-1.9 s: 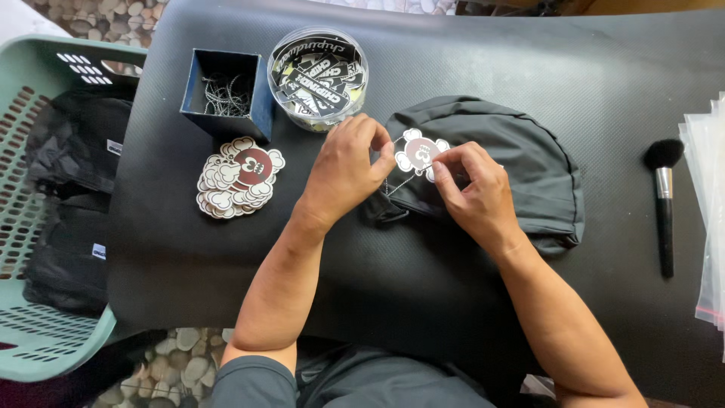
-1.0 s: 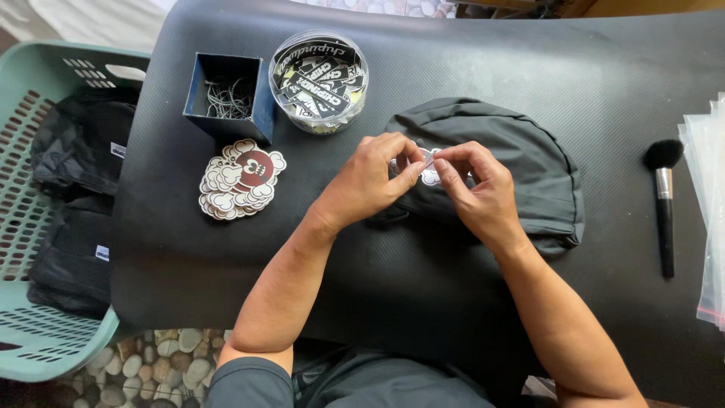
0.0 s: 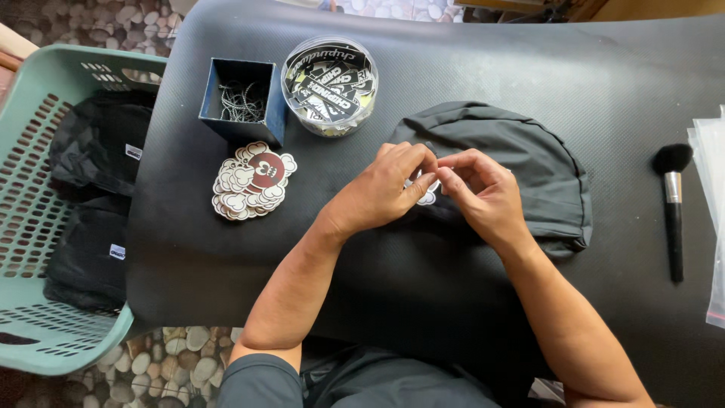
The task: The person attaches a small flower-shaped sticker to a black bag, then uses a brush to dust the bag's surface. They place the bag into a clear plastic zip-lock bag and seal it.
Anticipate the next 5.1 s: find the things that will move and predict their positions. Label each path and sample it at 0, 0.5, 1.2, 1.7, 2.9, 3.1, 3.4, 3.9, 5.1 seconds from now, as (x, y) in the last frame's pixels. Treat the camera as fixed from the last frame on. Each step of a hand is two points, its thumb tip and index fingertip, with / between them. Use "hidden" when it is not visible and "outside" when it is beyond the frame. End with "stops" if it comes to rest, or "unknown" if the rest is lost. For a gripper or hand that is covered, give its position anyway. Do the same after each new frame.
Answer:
maroon and white flower-shaped tag: (427, 185) (430, 186) (414, 187) stops
left hand: (435, 180)/(430, 176) (434, 193)/(431, 183) (422, 183)/(419, 174) (421, 179)/(416, 174) (421, 179)/(415, 174) (422, 180)/(416, 175) (420, 182)/(414, 173) (420, 188)/(418, 178) (414, 183)/(410, 179)
right hand: (440, 171)/(438, 163) (446, 167)/(445, 159) (421, 174)/(428, 152) (419, 177)/(421, 170) (439, 162)/(438, 142) (427, 171)/(427, 143) (422, 177)/(411, 176) (426, 172)/(427, 167) (422, 187)/(412, 182)

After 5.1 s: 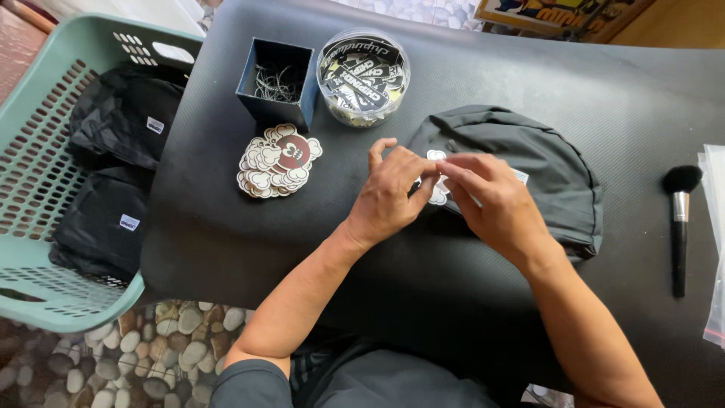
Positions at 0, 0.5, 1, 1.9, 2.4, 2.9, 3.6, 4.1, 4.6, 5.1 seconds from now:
left hand: (439, 175)/(436, 171) (438, 175)/(434, 172) (432, 176)/(428, 175) (431, 175)/(430, 173) (432, 174)/(431, 173) (428, 180)/(427, 176) (431, 180)/(423, 176) (429, 182)/(422, 179) stops
right hand: (447, 180)/(439, 173) (449, 184)/(445, 186) (455, 184)/(448, 184) (459, 182)/(450, 173) (463, 176)/(455, 168) (440, 181)/(432, 166) (433, 179)/(424, 171) (429, 181)/(425, 172) (430, 184)/(429, 167) (432, 185)/(427, 173)

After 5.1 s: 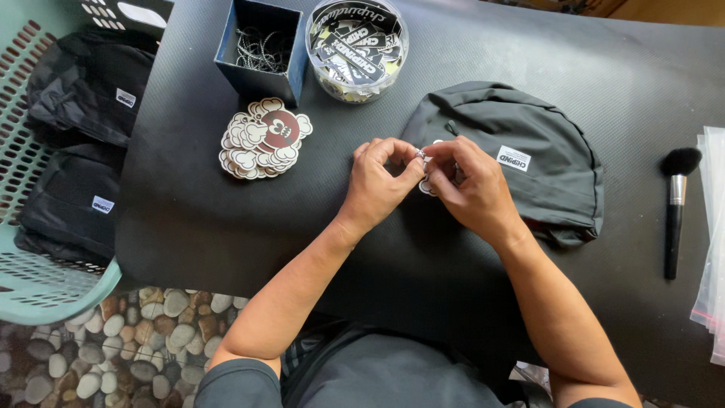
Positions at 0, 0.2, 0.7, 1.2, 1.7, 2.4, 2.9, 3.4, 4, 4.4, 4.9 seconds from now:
right hand: (430, 166)/(425, 153) (429, 166)/(425, 156) (434, 164)/(426, 155) (432, 157)/(434, 145) (434, 161)/(427, 158) (439, 155)/(443, 145) (428, 163)/(432, 160) (427, 163)/(428, 156) (433, 156)/(434, 158) stops

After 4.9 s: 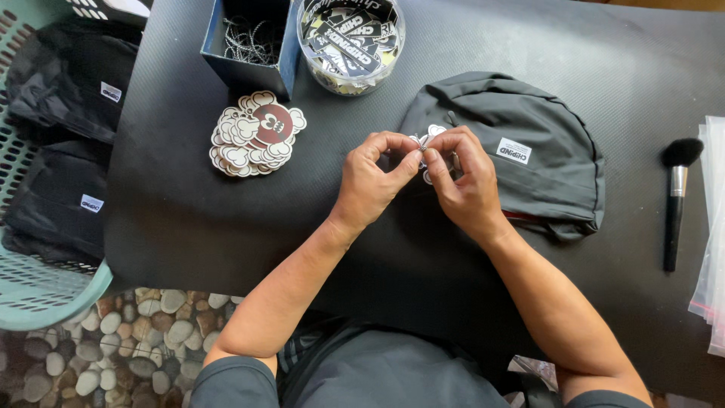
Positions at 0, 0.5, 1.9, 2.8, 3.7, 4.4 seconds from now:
maroon and white flower-shaped tag: (435, 155) (435, 155) (447, 164) (443, 167) (437, 175) (437, 181)
left hand: (421, 156)/(417, 149) (421, 157)/(418, 152) (433, 162)/(432, 156) (435, 162)/(429, 160) (435, 161)/(429, 158) (438, 158)/(435, 152)
right hand: (428, 149)/(429, 148) (427, 149)/(429, 148) (440, 150)/(440, 150) (447, 150)/(445, 149) stops

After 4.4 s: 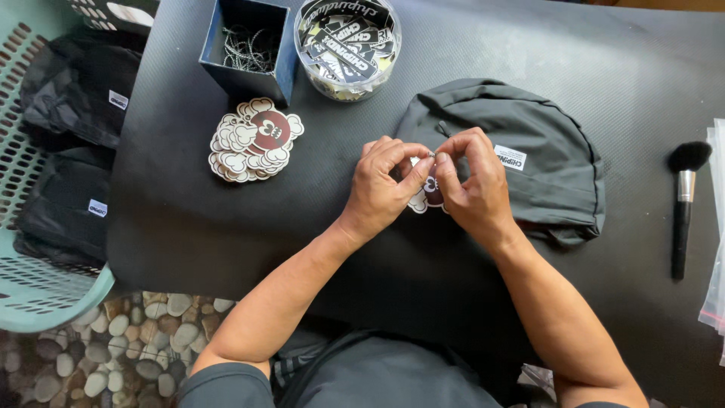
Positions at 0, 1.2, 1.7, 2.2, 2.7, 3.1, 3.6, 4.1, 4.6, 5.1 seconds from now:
maroon and white flower-shaped tag: (433, 187) (430, 181) (432, 183) (433, 188) (433, 192) (442, 176) (450, 152) (440, 151) stops
left hand: (433, 163)/(430, 158) (431, 163)/(427, 164) (432, 162)/(432, 161) (429, 159)/(425, 156) (426, 162)/(421, 159) (422, 166)/(416, 162) (423, 171)/(412, 164) (419, 181)/(403, 154) (428, 160)/(397, 125) (440, 135)/(410, 115)
right hand: (443, 152)/(442, 153) (439, 153)/(440, 155) (441, 153)/(442, 154) (435, 162)/(441, 137) (417, 224)/(434, 148) (433, 206)/(438, 143) (461, 138)/(461, 101) (478, 116)/(486, 91) (548, 140)/(573, 118) (529, 141)/(567, 106)

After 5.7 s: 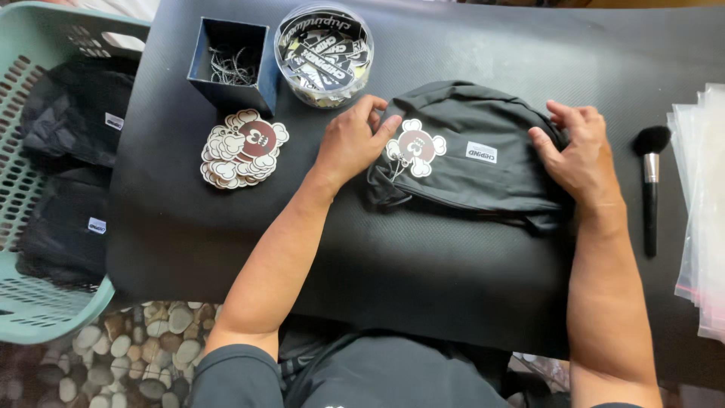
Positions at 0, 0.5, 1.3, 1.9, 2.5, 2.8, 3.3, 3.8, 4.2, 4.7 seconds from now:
black makeup brush with silver band: (651, 188) (651, 188) (648, 195) (516, 159) (523, 130) (514, 143) (558, 179) (555, 178) (529, 151) (595, 169)
left hand: (397, 122)/(383, 112) (404, 129)/(389, 110) (435, 111)/(423, 98) (426, 101)/(411, 103) (425, 96)/(412, 103) (426, 96)/(411, 103) (425, 95)/(411, 102) (426, 95)/(410, 102) (429, 122)/(417, 92) (428, 114)/(414, 93)
right hand: (536, 134)/(550, 107) (542, 136)/(554, 128) (648, 211)/(660, 208) (521, 189)/(527, 173) (545, 138)/(538, 132) (534, 151)/(528, 144) (600, 176)/(585, 176) (587, 189)/(580, 184) (553, 163)/(546, 157) (622, 169)/(621, 174)

